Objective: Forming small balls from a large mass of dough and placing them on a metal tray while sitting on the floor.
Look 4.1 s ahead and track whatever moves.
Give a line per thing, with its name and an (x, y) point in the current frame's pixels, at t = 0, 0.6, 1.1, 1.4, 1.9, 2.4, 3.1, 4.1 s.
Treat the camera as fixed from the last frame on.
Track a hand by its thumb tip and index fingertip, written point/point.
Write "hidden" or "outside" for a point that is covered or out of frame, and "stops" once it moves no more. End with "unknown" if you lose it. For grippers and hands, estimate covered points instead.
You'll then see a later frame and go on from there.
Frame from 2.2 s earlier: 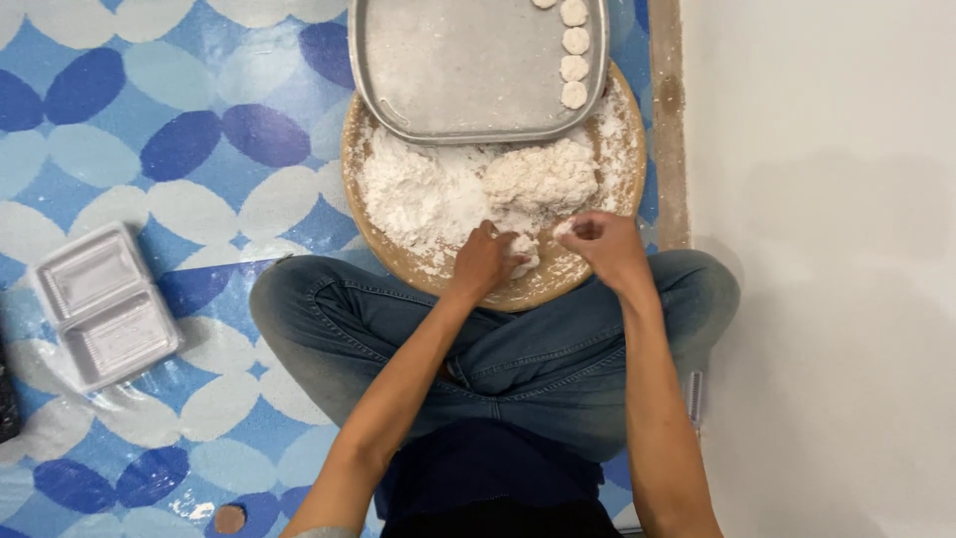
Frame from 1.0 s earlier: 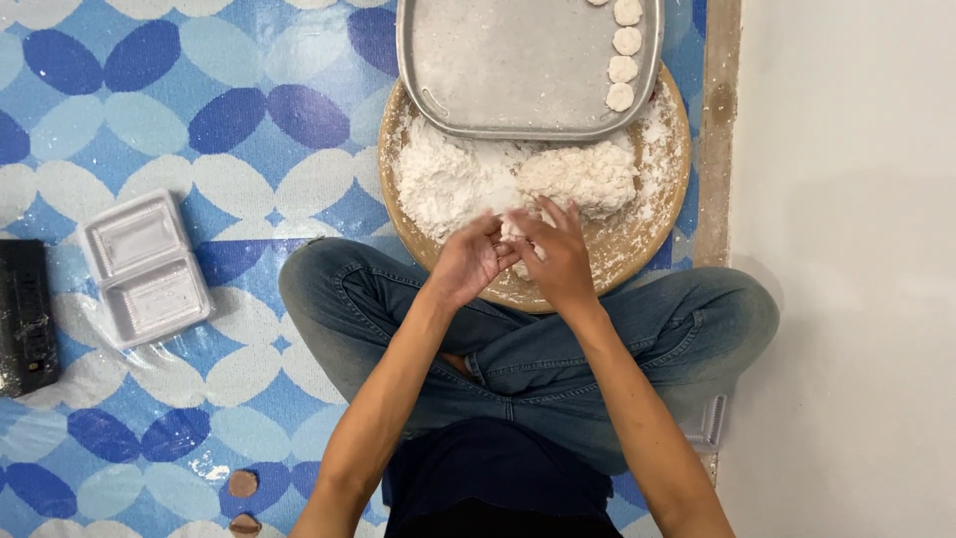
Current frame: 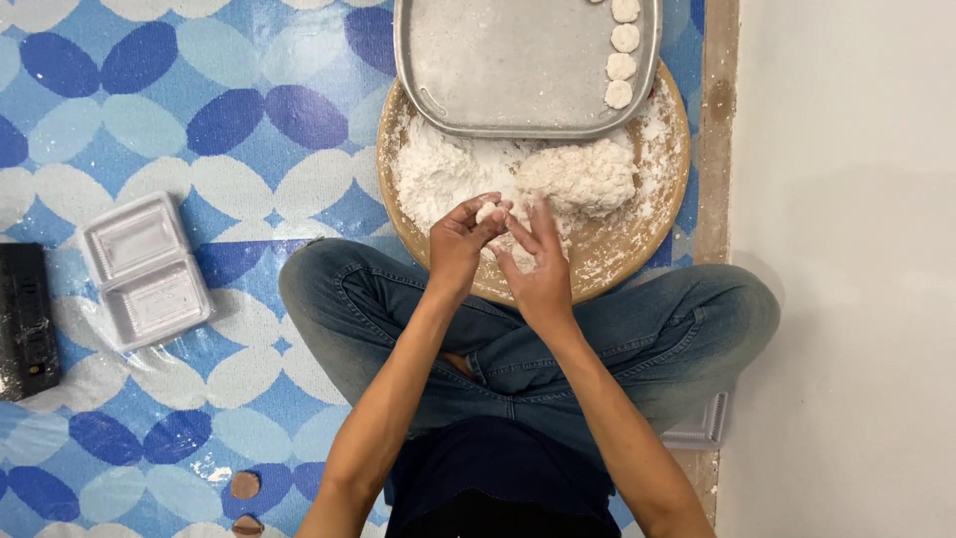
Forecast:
small dough ball: (488, 214) (501, 240) (504, 236) (508, 224) (505, 223) (502, 231) (496, 231) (485, 221)
left hand: (503, 215)/(496, 194) (486, 224)/(500, 216) (491, 222)/(495, 205) (524, 246)/(511, 203) (511, 226)/(515, 211) (500, 238)/(508, 222) (500, 257)/(505, 215) (495, 222)/(502, 202)
right hand: (497, 252)/(541, 190) (491, 260)/(489, 218) (505, 246)/(497, 215) (513, 233)/(508, 218) (513, 229)/(508, 215) (511, 243)/(504, 225) (496, 244)/(497, 202) (502, 239)/(518, 199)

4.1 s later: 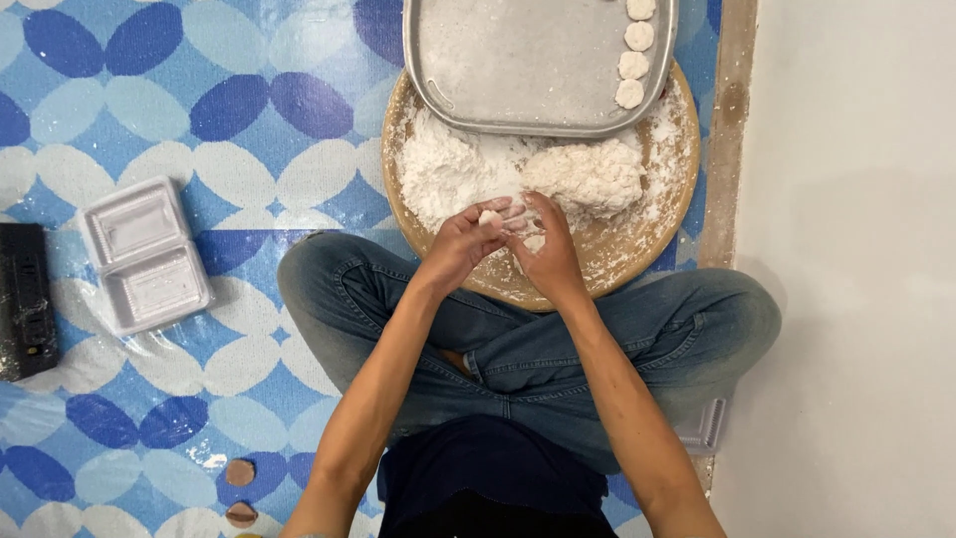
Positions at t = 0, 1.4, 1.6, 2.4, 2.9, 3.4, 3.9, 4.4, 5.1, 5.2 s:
small dough ball: (490, 220) (496, 241) (497, 242) (500, 244) (502, 246) (479, 233) (460, 223) (483, 227) (528, 238) (527, 239)
small rough lump of dough: (533, 247) (533, 247) (533, 247) (533, 247) (533, 247) (533, 247) (529, 258) (558, 260) (564, 249) (564, 247)
left hand: (500, 221)/(507, 200) (493, 214)/(510, 197) (509, 232)/(528, 214) (442, 178)/(502, 174) (436, 184)/(502, 167) (462, 208)/(471, 170) (458, 190)/(453, 178) (471, 209)/(488, 213) (552, 275)/(545, 234) (548, 275)/(543, 234)
right hand: (507, 238)/(524, 198) (524, 218)/(520, 183) (505, 204)/(502, 153) (482, 230)/(477, 169) (493, 168)/(521, 111) (514, 181)/(530, 114) (511, 252)/(518, 232) (572, 283)/(564, 251) (599, 260)/(595, 234) (590, 258)/(590, 233)

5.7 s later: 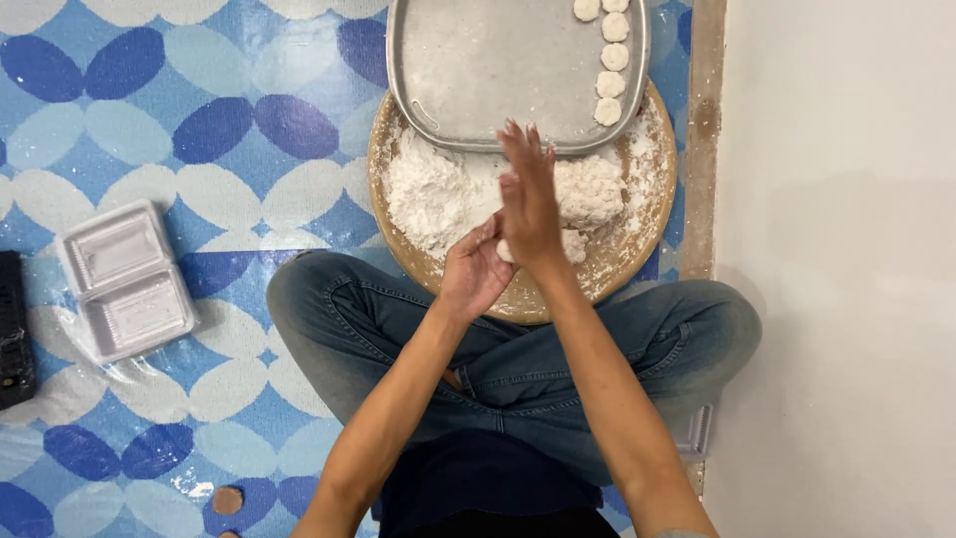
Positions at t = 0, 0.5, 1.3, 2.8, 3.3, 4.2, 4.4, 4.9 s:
small dough ball: (506, 250) (508, 240) (509, 239) (485, 250) hidden hidden (503, 238) (499, 247)
left hand: (491, 220)/(513, 204) (470, 198)/(486, 206) (480, 196)/(501, 224) (487, 227)/(490, 192) (464, 217)/(522, 201) (418, 203)/(493, 188) (501, 240)/(494, 199) (495, 248)/(489, 210)
right hand: (503, 181)/(496, 134) (561, 193)/(552, 140) (576, 179)/(552, 140) (558, 182)/(520, 147) (479, 210)/(497, 138) (466, 237)/(491, 169) (532, 187)/(548, 134) (492, 264)/(492, 231)

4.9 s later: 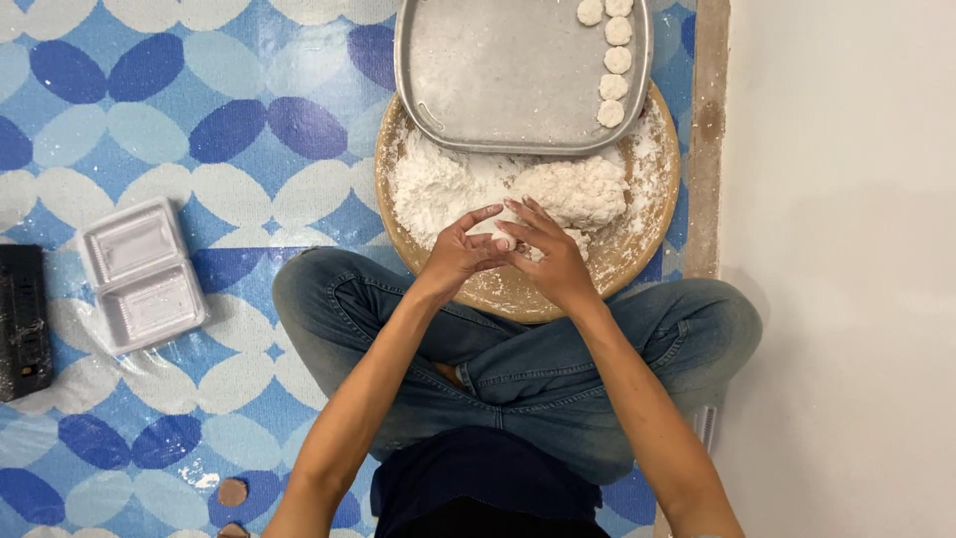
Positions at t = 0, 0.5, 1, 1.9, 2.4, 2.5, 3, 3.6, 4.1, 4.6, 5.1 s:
left hand: (501, 243)/(496, 206) (498, 263)/(477, 195) (502, 263)/(494, 228) (495, 260)/(487, 217) (494, 251)/(484, 227) (493, 253)/(484, 225) (489, 243)/(482, 224) (483, 237)/(474, 214) (487, 243)/(479, 212) (492, 260)/(486, 221) (487, 244)/(476, 223)
right hand: (497, 259)/(498, 225) (498, 254)/(503, 219) (501, 247)/(506, 220) (500, 247)/(506, 219) (514, 231)/(523, 222) (515, 232)/(520, 220) (510, 239)/(516, 220) (511, 231)/(512, 219) (510, 233)/(511, 223) (504, 239)/(509, 217) (505, 243)/(509, 227)

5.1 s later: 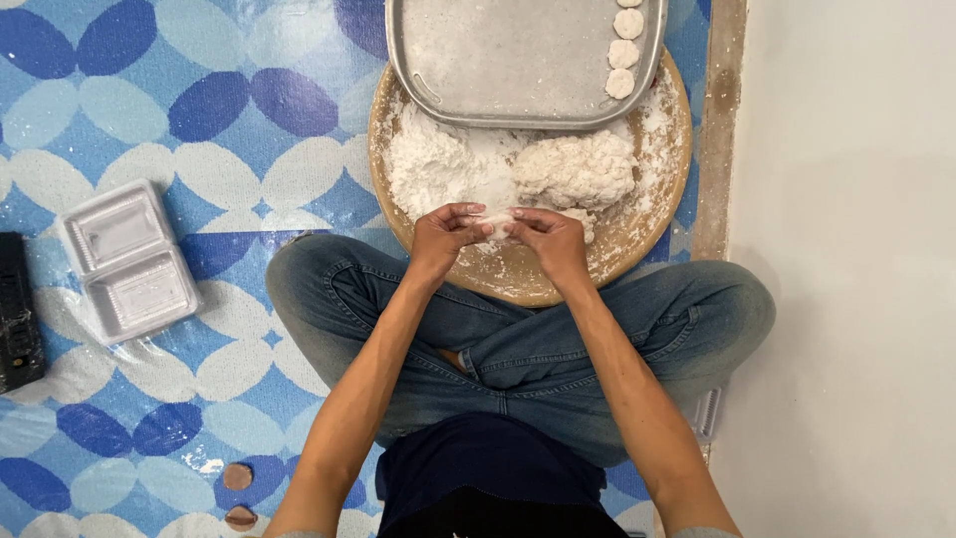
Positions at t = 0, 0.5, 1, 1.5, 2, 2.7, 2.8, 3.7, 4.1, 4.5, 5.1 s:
small dough ball: (497, 226) (493, 224) (499, 224) (492, 224) (494, 222) (499, 221) (504, 220) (458, 194) (433, 191) hidden hidden
left hand: (492, 231)/(480, 207) (494, 232)/(486, 206) (494, 242)/(486, 207) (488, 250)/(487, 200) (490, 228)/(482, 196) (489, 233)/(478, 195) (479, 219)/(475, 196) (466, 207)/(449, 158) (443, 191)/(432, 172) (443, 202)/(426, 183) (450, 204)/(457, 168)
right hand: (511, 229)/(515, 212) (502, 236)/(510, 202) (515, 224)/(518, 208) (502, 235)/(505, 198) (507, 230)/(508, 216) (514, 224)/(519, 209) (519, 220)/(523, 207) (534, 200)/(522, 184) (549, 188)/(529, 180) (545, 191)/(526, 187) (535, 198)/(526, 191)

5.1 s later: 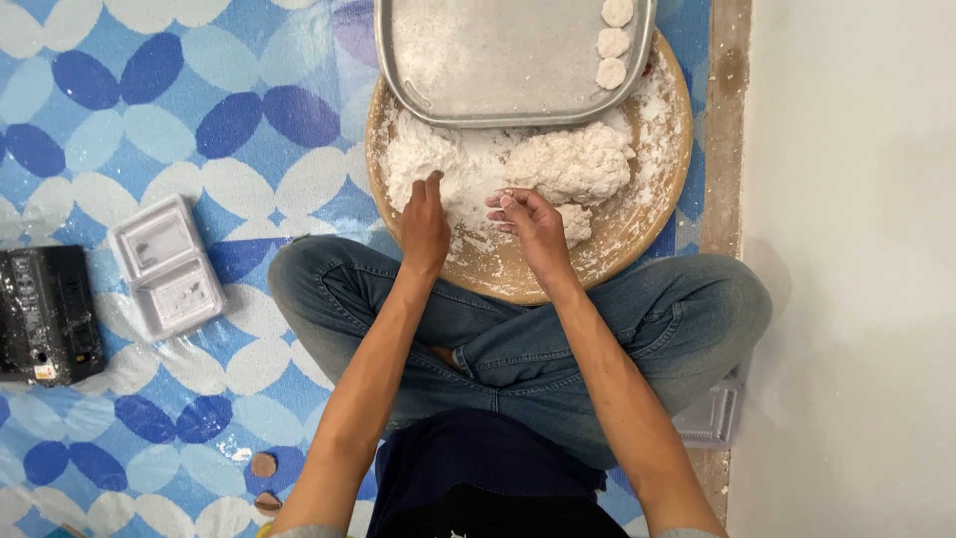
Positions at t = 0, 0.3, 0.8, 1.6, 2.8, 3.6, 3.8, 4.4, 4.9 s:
small dough ball: hidden hidden hidden (472, 207) (476, 214) (484, 204) (476, 211) (481, 228) (481, 227)
left hand: (437, 206)/(438, 171) (457, 233)/(428, 181) (452, 212)/(448, 198) (458, 206)/(468, 197) (474, 213)/(476, 208) (480, 221)/(477, 205) (478, 215)/(475, 205) (478, 219)/(471, 197) (483, 224)/(471, 193)
right hand: (506, 198)/(500, 191) (502, 202)/(502, 192) (501, 204)/(504, 195) (466, 233)/(478, 188) (481, 219)/(481, 208) (490, 210)/(493, 202) (478, 227)/(491, 191) (464, 240)/(473, 188) (470, 248)/(481, 212)

